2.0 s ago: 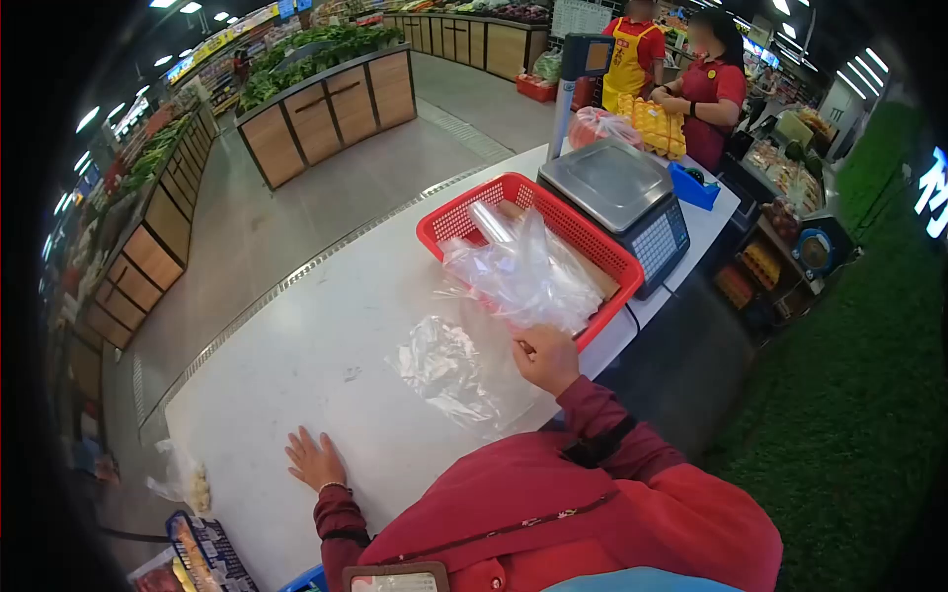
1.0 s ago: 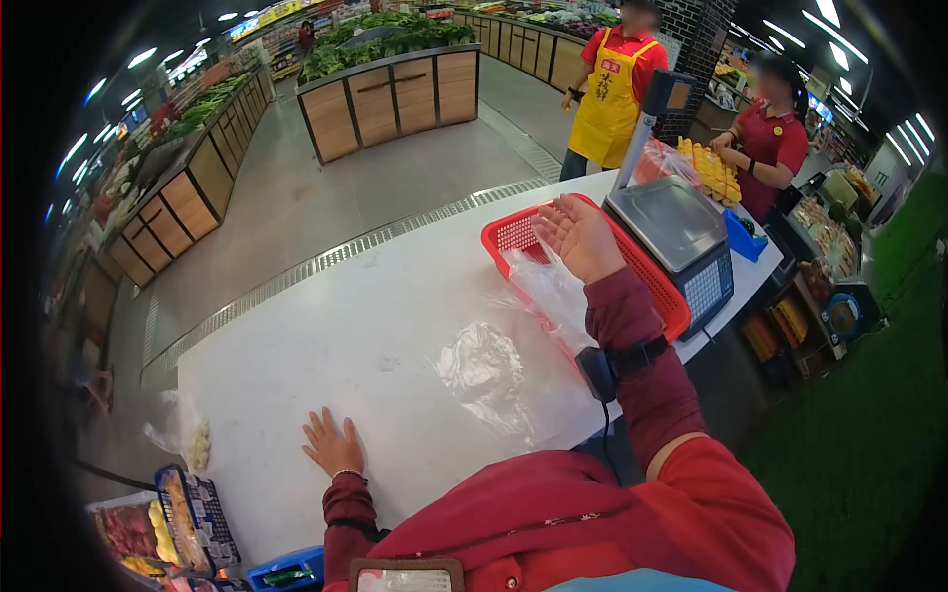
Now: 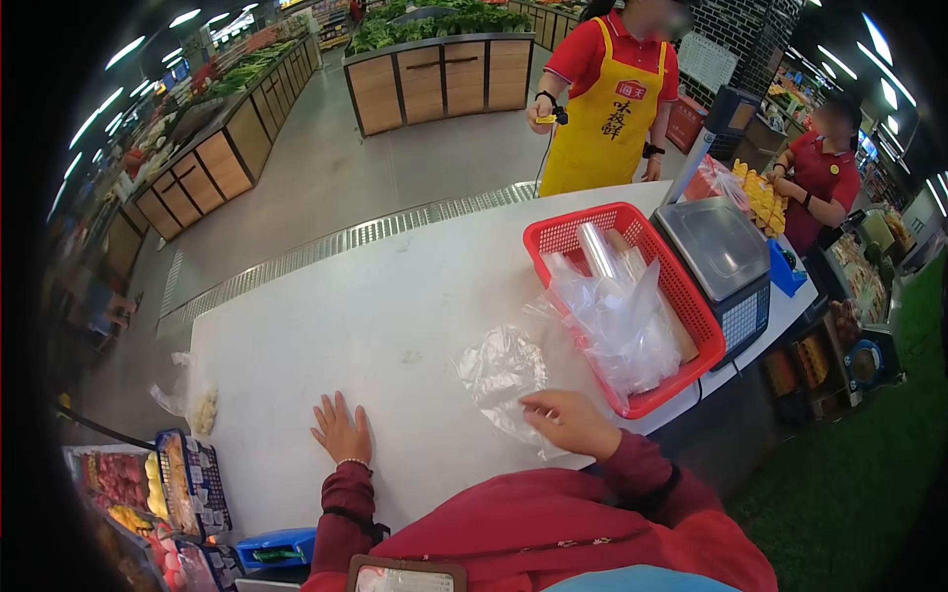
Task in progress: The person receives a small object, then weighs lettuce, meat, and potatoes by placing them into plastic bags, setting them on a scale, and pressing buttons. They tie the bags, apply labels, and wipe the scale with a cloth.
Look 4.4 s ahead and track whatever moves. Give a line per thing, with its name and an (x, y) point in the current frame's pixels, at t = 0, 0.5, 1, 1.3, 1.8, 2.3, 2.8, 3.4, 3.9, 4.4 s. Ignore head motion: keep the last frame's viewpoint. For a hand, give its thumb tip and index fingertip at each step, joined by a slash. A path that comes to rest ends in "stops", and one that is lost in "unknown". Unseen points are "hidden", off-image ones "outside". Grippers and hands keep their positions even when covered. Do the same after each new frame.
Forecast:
small yellow badge: (547, 120) (547, 120) (547, 120) (547, 120) (547, 120) (547, 120) (547, 120) (543, 217) (553, 216) (529, 275)
right hand: (532, 412)/(526, 398) (596, 377)/(597, 373) (595, 378)/(596, 375) (594, 379)/(596, 375) (594, 380)/(595, 376) (593, 380)/(595, 376) (573, 348)/(572, 334) (547, 220)/(546, 223) (545, 223)/(546, 217) (528, 288)/(525, 268)

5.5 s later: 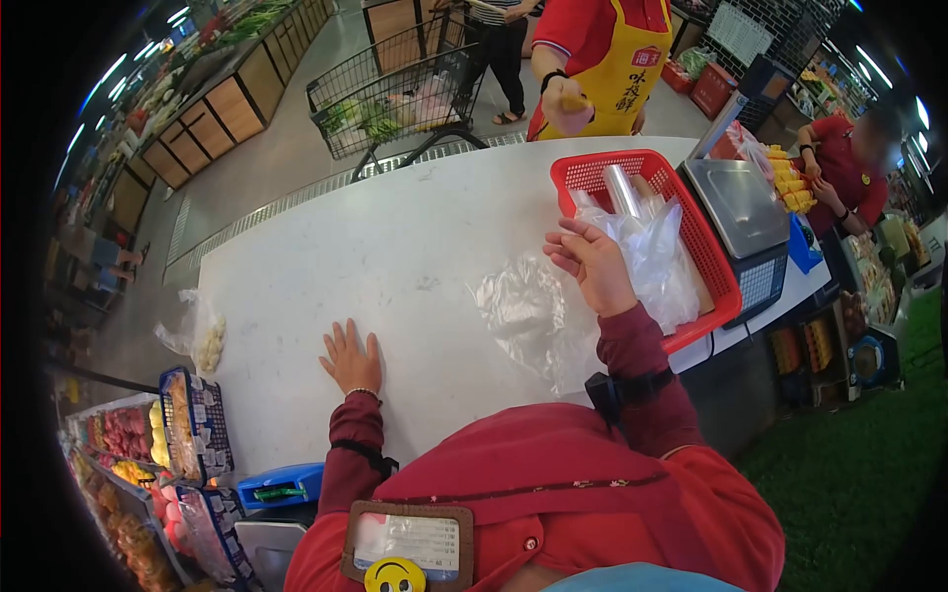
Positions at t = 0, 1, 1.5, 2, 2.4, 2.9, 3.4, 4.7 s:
right hand: (570, 235)/(563, 224) (513, 403)/(504, 398) (405, 555)/(380, 534) (405, 566)/(382, 541) (401, 570)/(377, 536) (402, 572)/(374, 538) (401, 556)/(384, 537) (402, 564)/(387, 539)

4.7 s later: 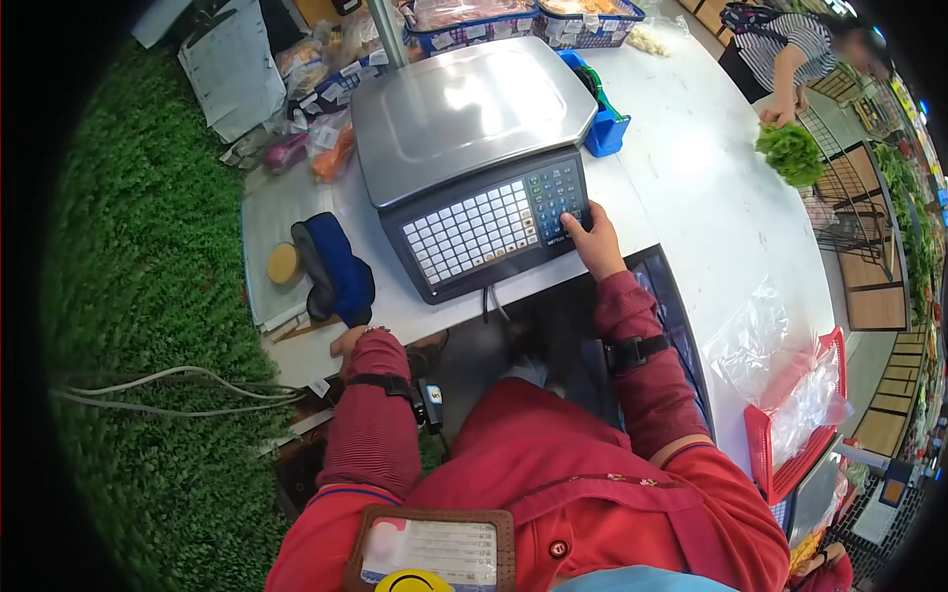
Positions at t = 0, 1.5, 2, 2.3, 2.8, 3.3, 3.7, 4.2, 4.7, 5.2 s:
crumpled bunch of plastic bags: (803, 407) (803, 407) (803, 407) (808, 403) (818, 477) (809, 422) (808, 430) (804, 438) stops
roll of plastic bags: hidden hidden hidden (793, 386) (793, 386) (793, 386) (807, 388) stops
clear plastic bag: hidden hidden hidden hidden (819, 362) (804, 366) (810, 338) (793, 313) (787, 308) (798, 324)
left hand: (325, 342)/(337, 351) (323, 344)/(336, 351) (386, 283)/(386, 295) (558, 311)/(548, 321) (765, 289)/(760, 284) (810, 350)/(809, 338) (811, 300)/(805, 289) (791, 230)/(780, 228) (778, 205)/(771, 206) (773, 230)/(767, 232)
right hand: (562, 217)/(578, 202) (703, 286)/(707, 277) (801, 396)/(809, 389) (808, 411)/(825, 417) (829, 493)/(827, 486) (815, 436)/(822, 434) (839, 424)/(847, 422) (800, 426)/(809, 414) (848, 355)/(851, 338) (831, 346)/(831, 343)

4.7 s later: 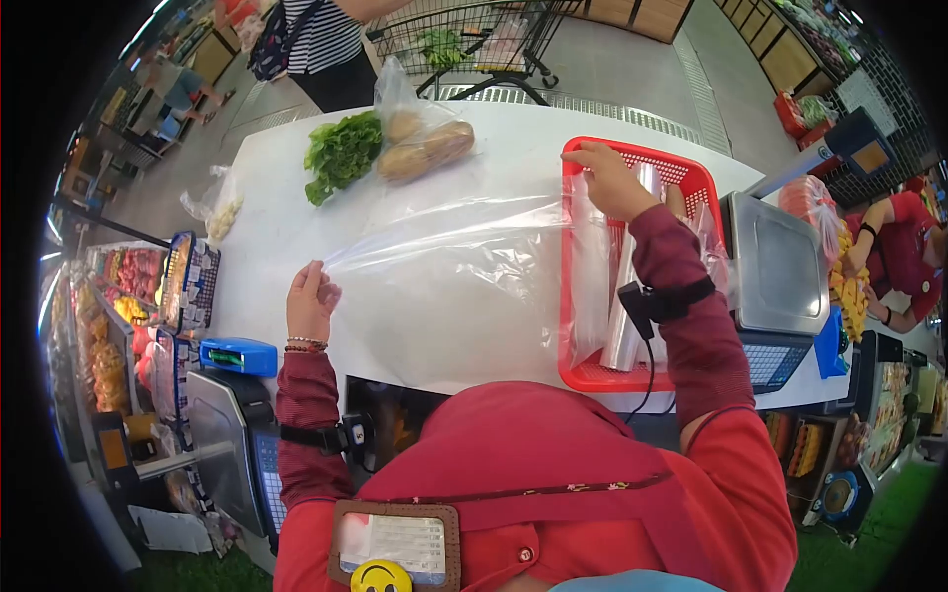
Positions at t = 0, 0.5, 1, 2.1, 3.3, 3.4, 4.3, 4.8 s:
clear plastic bag: (452, 274) (472, 274) (466, 306) (349, 481) (155, 393) (155, 384) (140, 354) (137, 386)
head of green lettuce: (342, 154) (342, 154) (342, 154) (342, 154) (342, 154) (342, 154) (342, 148) (249, 227)
left hand: (313, 265)/(320, 264) (338, 283)/(347, 278) (338, 314)/(345, 305) (331, 493)/(341, 488) (146, 415)/(150, 427) (136, 414)/(137, 416) (107, 381)/(109, 373) (118, 388)/(112, 387)
right hand: (590, 172)/(569, 153) (569, 187)/(567, 182) (580, 177)/(580, 177) (313, 432)/(312, 414) (183, 333)/(186, 325) (158, 350)/(150, 333) (282, 182)/(288, 131) (206, 221)/(206, 235)

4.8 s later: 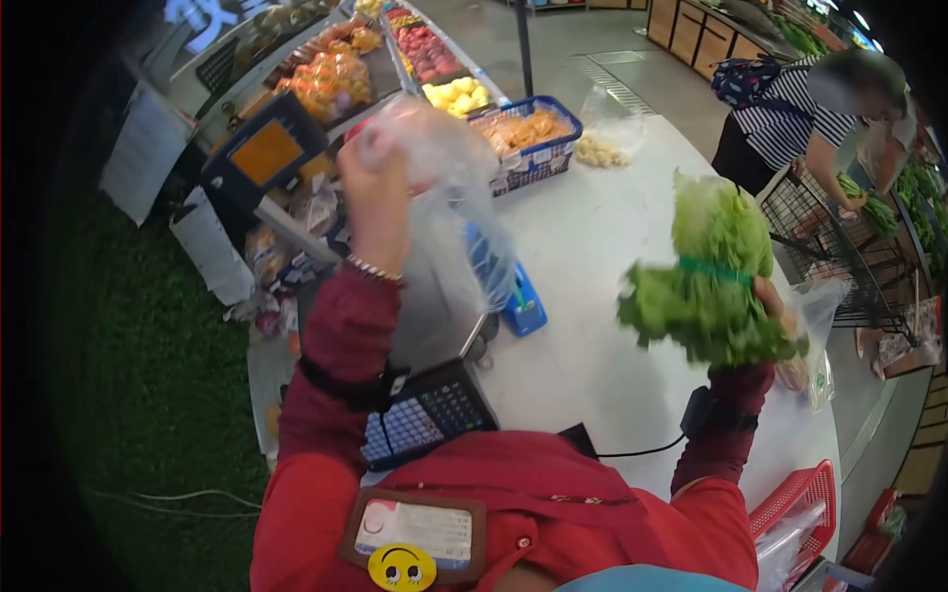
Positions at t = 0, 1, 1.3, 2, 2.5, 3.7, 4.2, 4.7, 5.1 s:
clear plastic bag: (441, 200) (245, 357) (251, 360) (298, 338) (275, 298) (340, 383) (341, 370) (339, 364) (300, 358)
head of green lettuce: (713, 278) (394, 344) (376, 350) (334, 306) (325, 290) (362, 317) (362, 317) (360, 308) (367, 324)
left hand: (399, 149)/(387, 133) (302, 430)/(298, 410) (300, 422)/(295, 420) (230, 308)/(237, 302) (185, 236)/(194, 224) (238, 429)/(239, 420) (274, 426)/(271, 410) (297, 372)/(304, 348) (298, 374)/(295, 324)
right hand: (760, 279)/(720, 257) (352, 385)/(359, 350) (326, 354)/(333, 332) (345, 310)/(361, 280) (316, 207)/(330, 200) (450, 426)/(483, 393) (473, 424)/(482, 399) (354, 383)/(338, 317) (259, 369)/(268, 343)

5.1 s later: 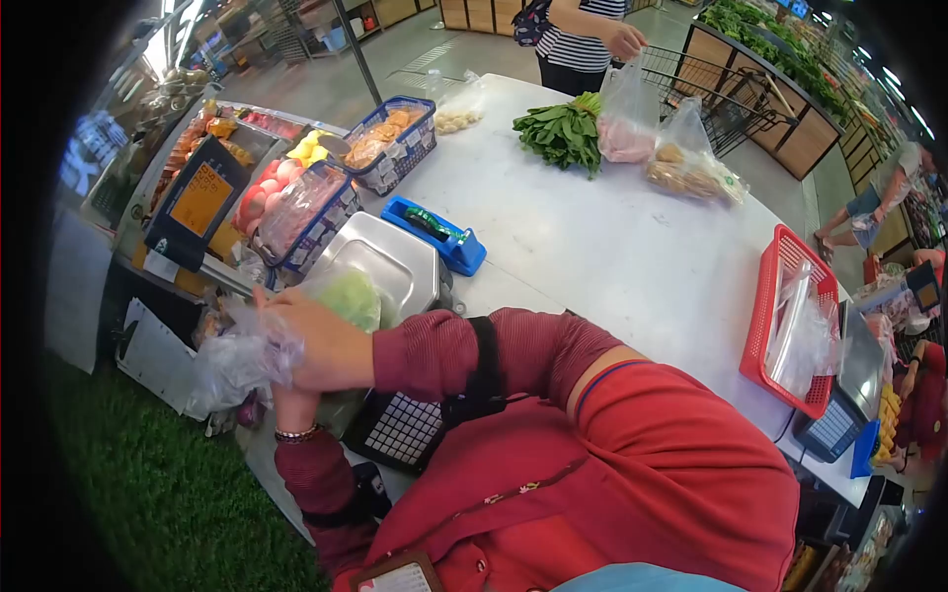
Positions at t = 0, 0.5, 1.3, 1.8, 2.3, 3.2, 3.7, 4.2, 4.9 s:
clear plastic bag: (304, 326) (348, 347) (329, 316) (339, 310) (345, 280) (293, 348) (301, 343) (418, 157) (542, 129)
head of green lettuce: (345, 300) (363, 376) (360, 318) (362, 314) (368, 288) (330, 355) (333, 347) (414, 171) (537, 130)
white barcode label: hidden hidden hidden (361, 302) (374, 271) hidden hidden hidden hidden
strip of green tape: hidden hidden hidden (441, 229) (471, 245) (306, 310) (312, 305) hidden hidden
left hand: (309, 336)/(286, 304) (353, 352)/(362, 330) (279, 308)/(312, 296) (263, 327)/(313, 322) (298, 287)/(308, 274) (282, 292)/(299, 302) (287, 303)/(287, 293) (326, 274)/(329, 263) (494, 215)/(496, 215)
right hand: (268, 355)/(268, 329) (352, 353)/(302, 350) (462, 275)/(460, 265) (440, 223)/(453, 221) (492, 256)/(497, 260) (319, 309)/(314, 292) (315, 285)/(314, 266) (427, 95)/(425, 102) (637, 86)/(653, 83)

